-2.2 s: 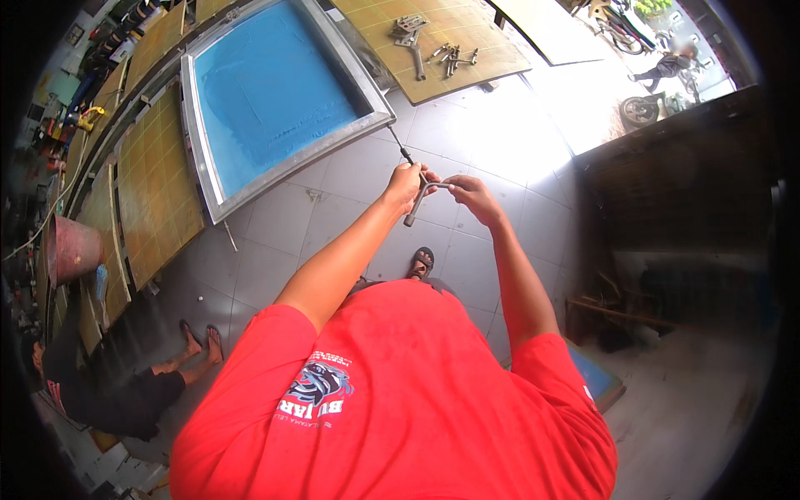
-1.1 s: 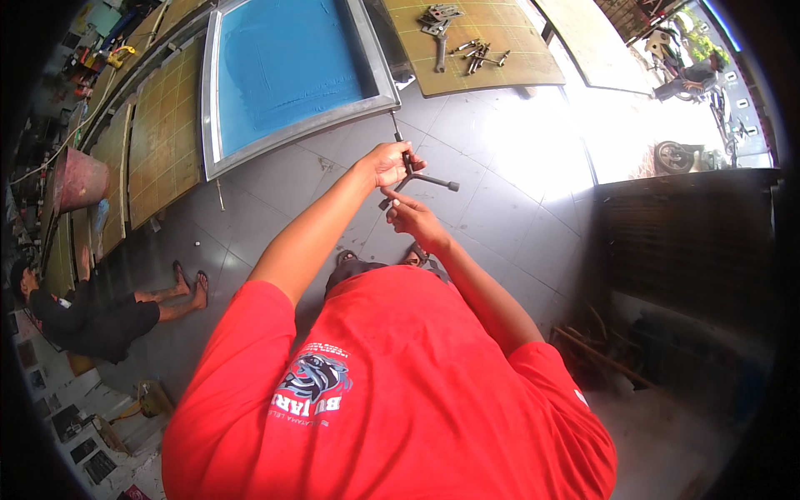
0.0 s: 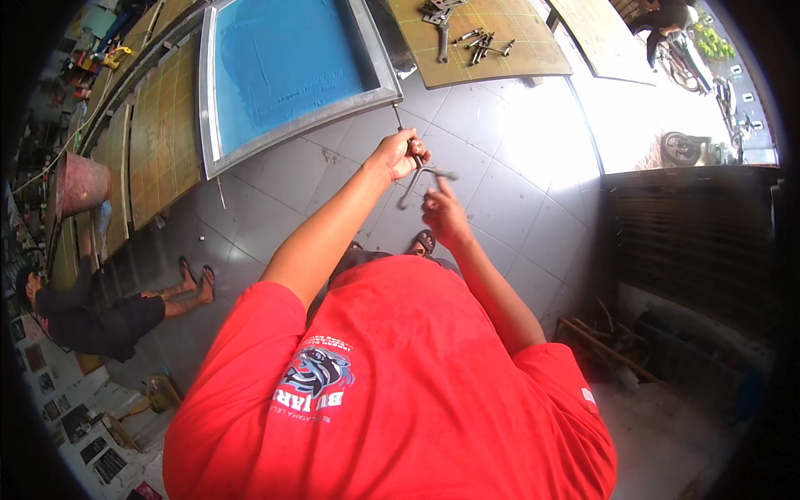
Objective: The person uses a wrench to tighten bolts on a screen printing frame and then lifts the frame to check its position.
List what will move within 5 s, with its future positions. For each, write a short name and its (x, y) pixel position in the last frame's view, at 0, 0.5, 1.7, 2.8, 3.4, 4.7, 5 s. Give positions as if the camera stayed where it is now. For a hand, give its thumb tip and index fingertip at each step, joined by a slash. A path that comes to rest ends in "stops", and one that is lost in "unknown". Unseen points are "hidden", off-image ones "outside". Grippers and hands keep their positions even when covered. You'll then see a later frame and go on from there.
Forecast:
Y-shaped socket wrench: (420, 169) (421, 174) (411, 168) (403, 173) (410, 172) (419, 169) (424, 169)
right hand: (431, 192)/(433, 171) (430, 191)/(433, 159) (423, 204)/(432, 171) (401, 222)/(397, 183) (426, 178)/(423, 160) (417, 215)/(408, 187) (438, 200)/(441, 169)

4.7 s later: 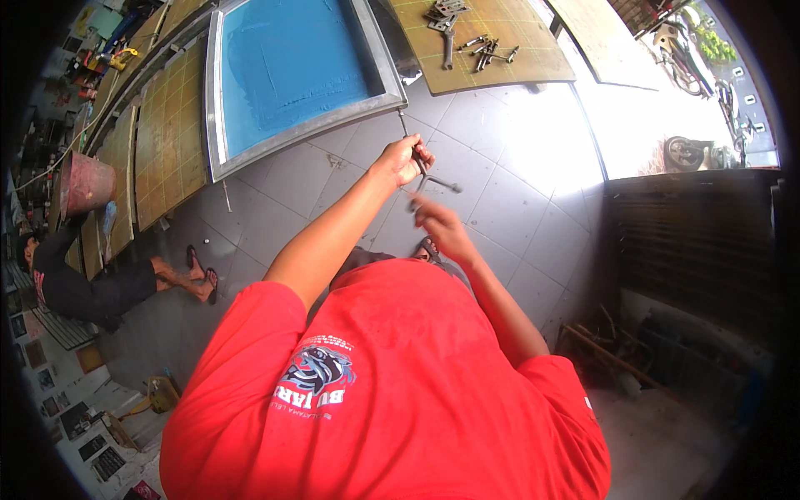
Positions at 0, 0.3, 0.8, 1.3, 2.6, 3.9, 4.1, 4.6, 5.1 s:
right hand: (423, 220)/(414, 192) (443, 206)/(447, 175) (421, 214)/(409, 186) (421, 199)/(407, 192) (404, 211)/(401, 190) (449, 184)/(436, 184) (440, 183)/(435, 184) (419, 218)/(408, 192) (446, 201)/(448, 172)

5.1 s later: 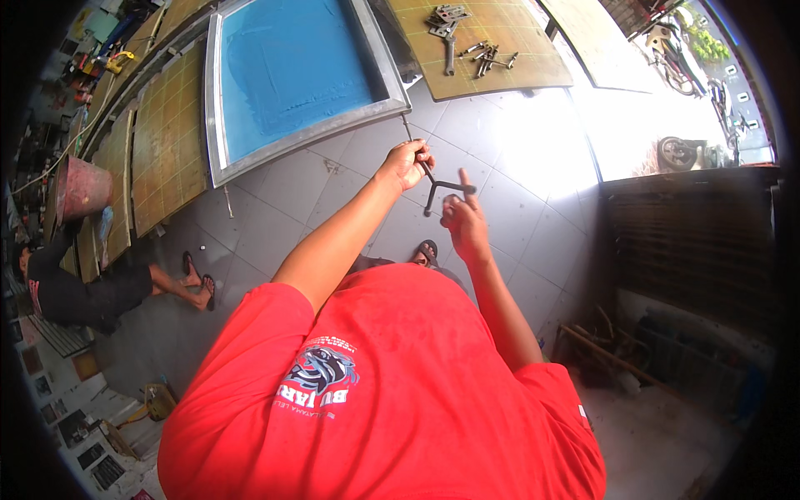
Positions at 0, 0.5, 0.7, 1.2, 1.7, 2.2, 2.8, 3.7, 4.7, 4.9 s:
left hand: (424, 140)/(424, 143) (428, 145)/(429, 150) (427, 149)/(432, 156) (427, 144)/(428, 151) (426, 139)/(423, 146) (425, 138)/(420, 145) (427, 154)/(430, 164) (427, 149)/(430, 158) (424, 138)/(424, 146) (420, 136)/(421, 144)
right hand: (449, 206)/(451, 177) (424, 201)/(419, 193) (426, 206)/(427, 196) (421, 228)/(415, 199) (431, 231)/(420, 200) (426, 231)/(417, 197) (427, 213)/(429, 183) (424, 227)/(421, 200) (430, 222)/(430, 192) (447, 210)/(455, 181)

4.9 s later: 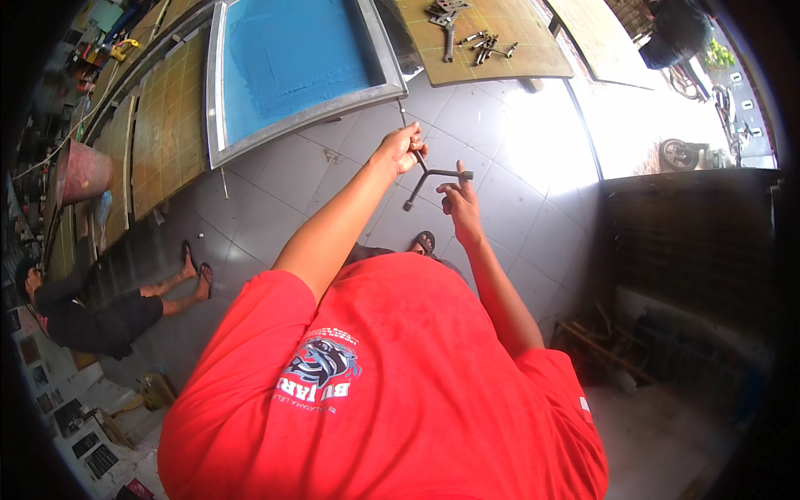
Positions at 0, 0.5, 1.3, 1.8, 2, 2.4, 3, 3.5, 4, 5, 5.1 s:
Y-shaped socket wrench: (426, 172) (413, 178) (402, 180) (408, 212) (357, 233) (311, 273) (242, 242) (234, 238) (225, 235) stops
long metal bolt: (402, 114) (405, 116) (398, 112) (403, 131) (456, 96) (489, 50) hidden hidden hidden hidden hidden
left hand: (417, 122)/(417, 130) (423, 141)/(423, 150) (416, 151)/(416, 158) (414, 188)/(412, 199) (360, 202)/(362, 214) (295, 248)/(299, 255) (251, 210)/(255, 219) (258, 196)/(260, 205) (256, 186)/(256, 197) stops
right hand: (443, 195)/(452, 167) (400, 221)/(386, 189) (399, 124)/(394, 132) (411, 137)/(420, 143) (456, 106)/(459, 115) (492, 50)/(498, 53) (300, 227)/(299, 227) (281, 230)/(283, 228) (273, 233)/(269, 223) (254, 250)/(267, 221) (237, 256)/(240, 228)

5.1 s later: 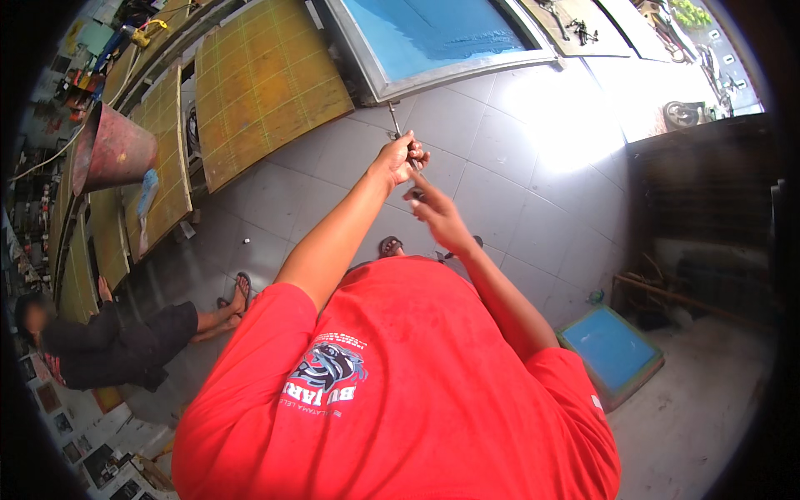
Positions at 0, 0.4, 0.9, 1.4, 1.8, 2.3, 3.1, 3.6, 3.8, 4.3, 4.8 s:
Y-shaped socket wrench: (415, 169) (404, 177) (396, 209) (451, 189) (531, 133) (602, 56) (606, 30) stops
blue screen printing frame with aluminium border: (431, 25) (431, 25) (431, 25) (431, 25) (431, 25) (431, 25) (431, 25) (420, 4) (418, 5) outside outside
long metal bolt: (395, 120) (388, 112) (428, 145) (576, 53) hidden hidden hidden hidden hidden hidden hidden
left hand: (411, 130)/(412, 141) (393, 122)/(406, 135) (417, 159)/(423, 177) (445, 144)/(450, 163) (493, 89)/(508, 108) (557, 30)/(563, 46) (414, 190)/(417, 195) (342, 80)/(337, 99) (329, 76)/(329, 105) outside/(168, 4) unknown
right hand: (417, 202)/(417, 170) (449, 144)/(446, 141) (424, 149)/(420, 156) (572, 45)/(572, 52) (570, 42)/(569, 41) (608, 76)/(604, 74) (600, 40)/(605, 40) (538, 27)/(538, 32) (518, 26)/(516, 42) (524, 40)/(499, 43) unknown

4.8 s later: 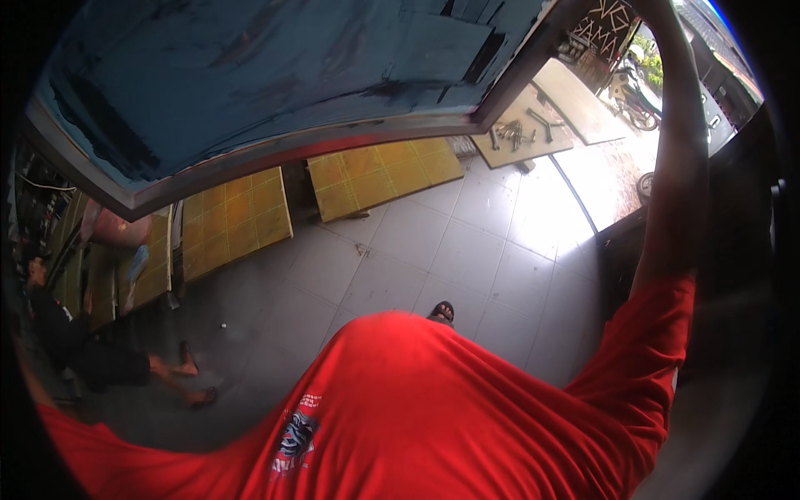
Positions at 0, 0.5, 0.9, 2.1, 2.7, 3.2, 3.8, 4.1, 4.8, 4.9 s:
blue screen printing frame with aluminium border: (275, 56) (293, 115) (358, 108) (347, 135) (360, 134) stops
adjustable wrench: (492, 137) (492, 137) (492, 137) (492, 137) (492, 137) (492, 137) (492, 137) (484, 127) (470, 158) (466, 171)
left hand: (102, 37)/(100, 49) (95, 79)/(100, 79) (263, 232)/(282, 238) (283, 200)/(283, 216) (286, 270)/(292, 266) (321, 336)/(325, 344) (385, 389)/(388, 395) (384, 381)/(383, 386) (340, 343)/(336, 348) (339, 312)/(337, 316)

